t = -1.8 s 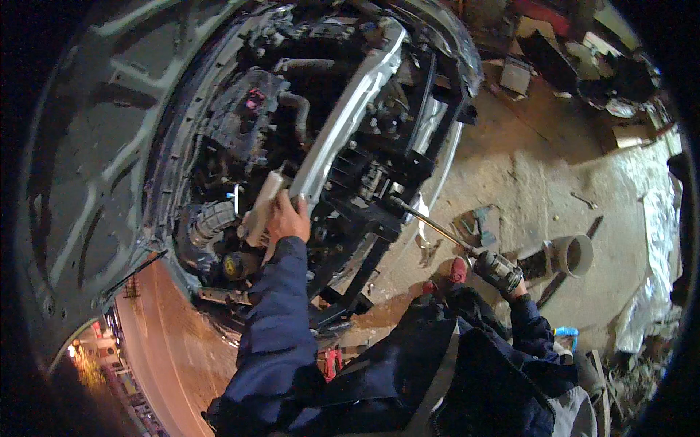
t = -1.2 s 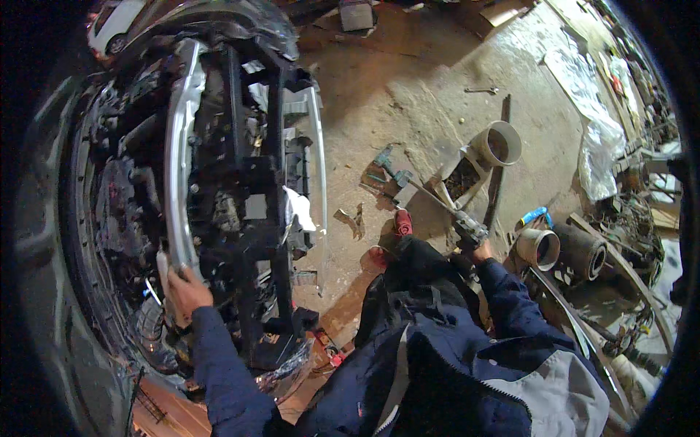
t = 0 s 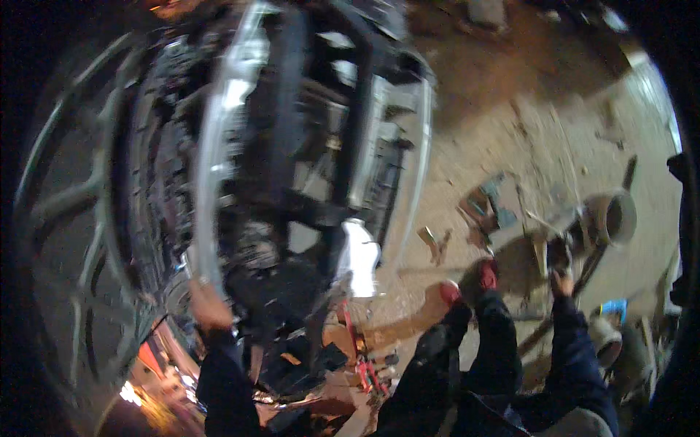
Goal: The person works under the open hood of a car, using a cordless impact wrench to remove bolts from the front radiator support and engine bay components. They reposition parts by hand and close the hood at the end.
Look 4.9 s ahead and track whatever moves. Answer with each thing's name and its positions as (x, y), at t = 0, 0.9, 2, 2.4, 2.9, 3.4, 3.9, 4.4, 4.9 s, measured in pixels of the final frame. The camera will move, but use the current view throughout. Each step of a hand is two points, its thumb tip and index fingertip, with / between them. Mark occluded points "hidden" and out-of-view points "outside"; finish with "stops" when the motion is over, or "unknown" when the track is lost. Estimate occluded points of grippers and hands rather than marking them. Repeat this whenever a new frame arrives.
left hand: (203, 285)/(193, 279) (240, 258)/(225, 252) (229, 271)/(216, 267) (225, 266)/(213, 261) (223, 260)/(223, 261) (233, 254)/(225, 250) (240, 229)/(230, 225) (234, 246)/(236, 249) (230, 258)/(227, 255)
right hand: (552, 267)/(557, 263) (199, 159)/(192, 145) (501, 244)/(507, 241) (541, 307)/(542, 311) (541, 258)/(543, 254) (531, 278)/(533, 280) (545, 326)/(545, 336) (571, 272)/(573, 268) (180, 175)/(167, 138)

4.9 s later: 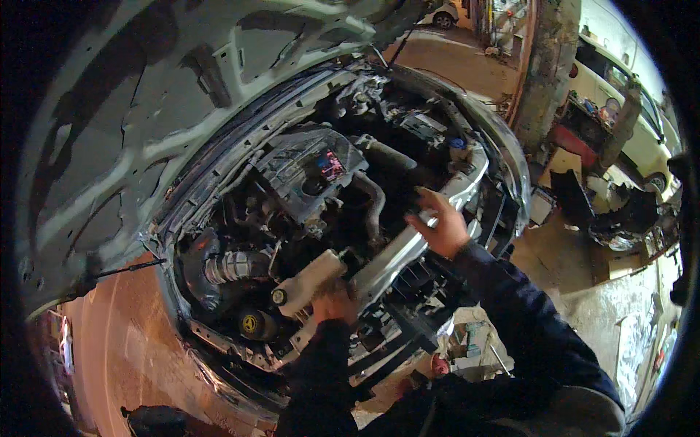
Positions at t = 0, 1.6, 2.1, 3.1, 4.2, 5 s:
grey-green car hood: (164, 109) (164, 109) (213, 25) (256, 99) (303, 115) (332, 133)
smartphone: hidden (512, 387) (499, 393) (521, 387) (487, 396) (441, 409)
left hand: (351, 283)/(339, 277) (276, 226)/(255, 193) unknown
right hand: (413, 221)/(422, 191) (511, 414)/(503, 384) (499, 425)/(492, 395) (524, 410)/(514, 388) (486, 417)/(481, 398) (441, 424)/(434, 409)

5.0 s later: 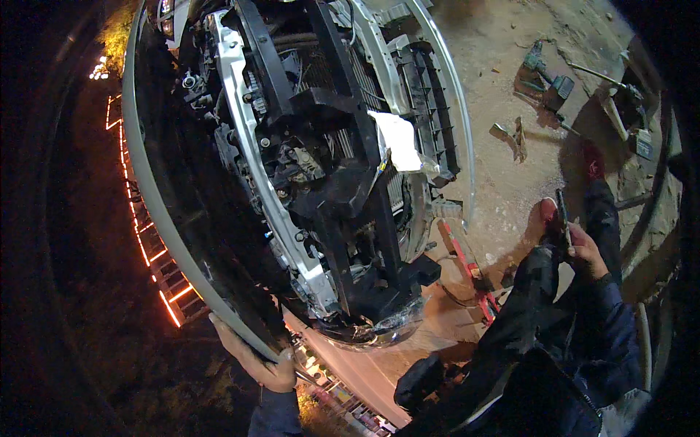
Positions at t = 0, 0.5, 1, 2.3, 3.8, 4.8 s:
grey-green car hood: (164, 197) (184, 185) (190, 157) (265, 135) (297, 155) (297, 155)
smartphone: (563, 219) (570, 219) (574, 217) (600, 140) (610, 53) (612, 76)
left hand: (287, 349)/(219, 322) (321, 314)/(260, 295) (353, 289)/(294, 269) (399, 214)/(384, 173) (405, 250)/(419, 235) (458, 232)/(462, 218)
right hand: (571, 250)/(558, 222) (575, 240)/(566, 220) (581, 242)/(571, 219) (611, 184)/(600, 145) (641, 83)/(609, 60) (645, 150)/(616, 96)

